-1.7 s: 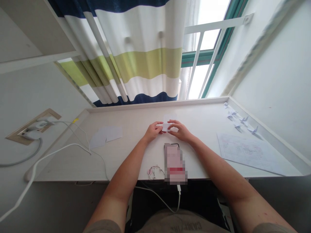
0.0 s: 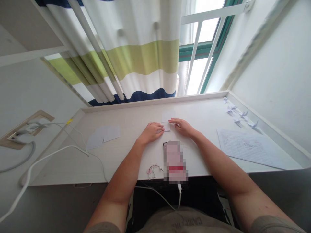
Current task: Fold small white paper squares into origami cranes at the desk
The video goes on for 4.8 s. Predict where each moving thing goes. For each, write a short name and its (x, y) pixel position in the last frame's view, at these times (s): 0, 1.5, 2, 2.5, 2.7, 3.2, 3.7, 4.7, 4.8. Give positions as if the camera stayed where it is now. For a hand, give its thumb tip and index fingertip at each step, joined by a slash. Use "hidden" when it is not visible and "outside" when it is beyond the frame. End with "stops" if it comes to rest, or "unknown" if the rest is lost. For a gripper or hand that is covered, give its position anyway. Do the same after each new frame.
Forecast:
right hand: (175, 125)/(167, 123) (168, 130)/(168, 132) (168, 129)/(168, 131) (167, 131)/(165, 128) (167, 132)/(165, 128) (168, 132)/(164, 127) (167, 129)/(167, 132) stops

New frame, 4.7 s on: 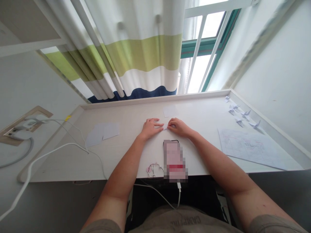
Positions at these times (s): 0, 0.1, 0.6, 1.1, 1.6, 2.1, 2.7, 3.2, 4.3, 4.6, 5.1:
right hand: (168, 127)/(168, 129) (168, 127)/(168, 129) (168, 126)/(168, 129) (167, 129)/(167, 130) (166, 128)/(168, 128) (166, 128)/(168, 128) (167, 125)/(167, 127) (167, 125)/(167, 126) (167, 126)/(169, 128) (167, 125)/(169, 127) (168, 125)/(167, 123)

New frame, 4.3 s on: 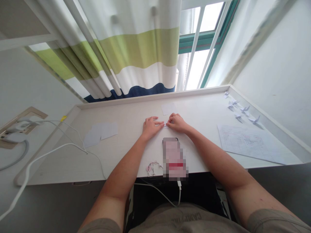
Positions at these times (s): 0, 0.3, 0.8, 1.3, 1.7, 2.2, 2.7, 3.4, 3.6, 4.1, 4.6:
left hand: (163, 125)/(163, 123) (163, 125)/(163, 123) (161, 125)/(160, 120) (161, 118)/(158, 120) (166, 122)/(161, 119) (170, 125)/(166, 124) (169, 123)/(167, 123) (167, 122)/(166, 124) (167, 122)/(166, 124) (169, 125)/(166, 125) (169, 125)/(168, 125)
right hand: (166, 124)/(168, 126) (166, 123)/(168, 125) (167, 123)/(166, 121) (166, 119)/(165, 121) (166, 119)/(166, 123) (165, 119)/(166, 123) (164, 119)/(166, 123) (164, 121)/(165, 119) (165, 120)/(167, 121) (165, 121)/(167, 121) (166, 118)/(167, 117)

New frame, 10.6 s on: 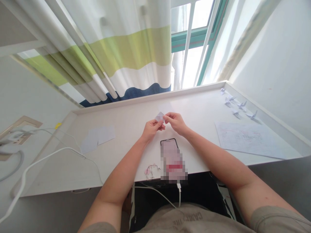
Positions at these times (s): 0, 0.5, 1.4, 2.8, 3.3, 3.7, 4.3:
left hand: (164, 120)/(163, 125) (166, 122)/(164, 126) (167, 123)/(167, 126) (162, 123)/(158, 118) (162, 122)/(159, 121) stops
right hand: (162, 116)/(164, 120) (160, 118)/(162, 124) (159, 119)/(163, 123) (160, 119)/(162, 123) (159, 121)/(161, 124) (157, 123)/(160, 128) (158, 126)/(160, 129)

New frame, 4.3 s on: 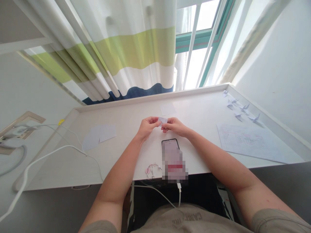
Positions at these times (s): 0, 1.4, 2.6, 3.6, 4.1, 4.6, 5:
right hand: (160, 126)/(161, 128) (160, 120)/(162, 126) (160, 120)/(166, 126) (161, 119)/(165, 124) (163, 120)/(161, 121) (163, 118)/(163, 121) (163, 118)/(166, 121)

